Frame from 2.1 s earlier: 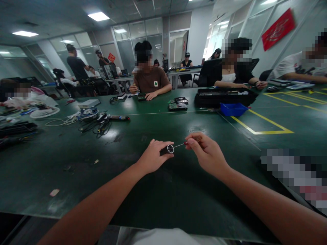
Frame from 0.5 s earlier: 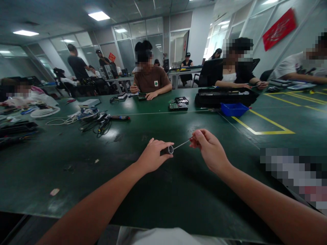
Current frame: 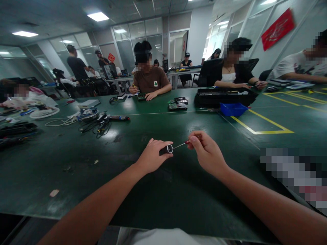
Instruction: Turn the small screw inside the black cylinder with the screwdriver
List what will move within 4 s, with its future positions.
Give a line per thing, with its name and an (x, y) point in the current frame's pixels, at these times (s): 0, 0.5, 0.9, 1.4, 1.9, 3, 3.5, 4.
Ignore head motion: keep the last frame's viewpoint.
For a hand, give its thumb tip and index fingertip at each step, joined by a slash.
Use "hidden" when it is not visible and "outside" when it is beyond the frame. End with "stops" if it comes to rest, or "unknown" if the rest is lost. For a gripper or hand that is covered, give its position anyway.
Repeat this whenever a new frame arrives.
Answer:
black cylinder with silver rim: (166, 150) (167, 150) (166, 151) (167, 151) (166, 150) (167, 150) (158, 143) (166, 149)
small red-handled screwdriver: (188, 142) (186, 144) (186, 146) (187, 145) (191, 139) (189, 143) (189, 149) (191, 148)
left hand: (172, 155)/(173, 144) (172, 156)/(174, 145) (171, 156)/(174, 146) (172, 156)/(174, 145) (170, 155)/(174, 145) (173, 155)/(174, 146) (167, 143)/(164, 142) (170, 151)/(173, 148)
right hand: (191, 137)/(188, 139) (186, 140)/(188, 145) (187, 139)/(184, 143) (190, 138)/(186, 136) (194, 130)/(192, 137) (186, 140)/(187, 140) (177, 151)/(183, 152) (182, 146)/(190, 156)

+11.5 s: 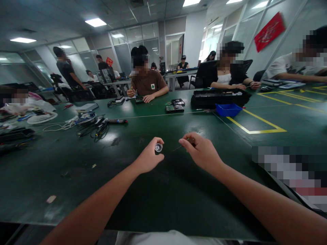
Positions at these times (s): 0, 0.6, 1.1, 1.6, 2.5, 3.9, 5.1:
small red-handled screwdriver: (185, 144) (179, 146) (180, 145) (180, 147) (180, 149) (180, 144) (184, 142)
small round end cap: (158, 148) (163, 148) stops
left hand: (160, 153)/(163, 144) (164, 154)/(167, 143) stops
right hand: (180, 140)/(181, 143) (179, 143)/(178, 146) (180, 140)/(180, 144) (179, 144)/(176, 143) (181, 143)/(179, 145) (183, 140)/(180, 141) (187, 134)/(184, 140)

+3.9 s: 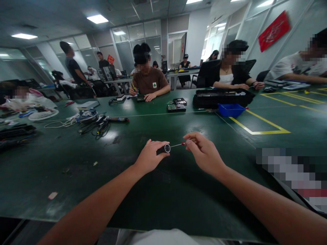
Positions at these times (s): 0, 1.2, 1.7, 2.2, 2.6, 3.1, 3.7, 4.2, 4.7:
right hand: (186, 140)/(183, 140) (191, 133)/(188, 139) (187, 139)/(185, 143) (186, 140)/(184, 143) (186, 140)/(184, 143) (186, 140)/(184, 143) (188, 139)/(186, 143) (188, 140)/(187, 143) (189, 138)/(189, 143)

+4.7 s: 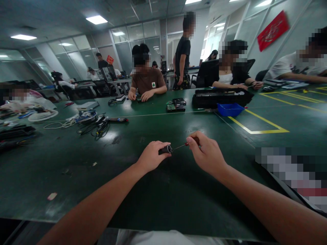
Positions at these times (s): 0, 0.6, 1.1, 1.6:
black cylinder with silver rim: (165, 150) (155, 141) (159, 150) (161, 150)
small round end cap: (170, 149) (164, 152) hidden hidden
left hand: (170, 154)/(171, 144) (158, 139)/(160, 135) (166, 152)/(166, 149) (165, 151)/(164, 150)

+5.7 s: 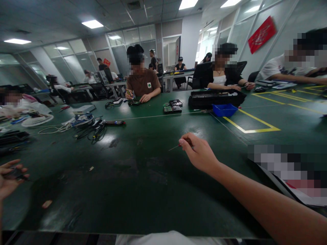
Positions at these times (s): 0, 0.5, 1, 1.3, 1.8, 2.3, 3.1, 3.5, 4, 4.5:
black cylinder with silver rim: hidden hidden hidden (64, 143) (143, 139) (158, 148) (160, 150) stops
small round end cap: hidden hidden hidden hidden hidden (159, 148) (164, 149) stops
right hand: (180, 140)/(180, 144) (180, 140)/(181, 143) (180, 141)/(180, 144) (181, 141)/(181, 144) (181, 140)/(181, 143) (183, 138)/(182, 138) (179, 142)/(179, 143) (178, 145)/(177, 148) (181, 143)/(178, 141) (187, 132)/(185, 137)

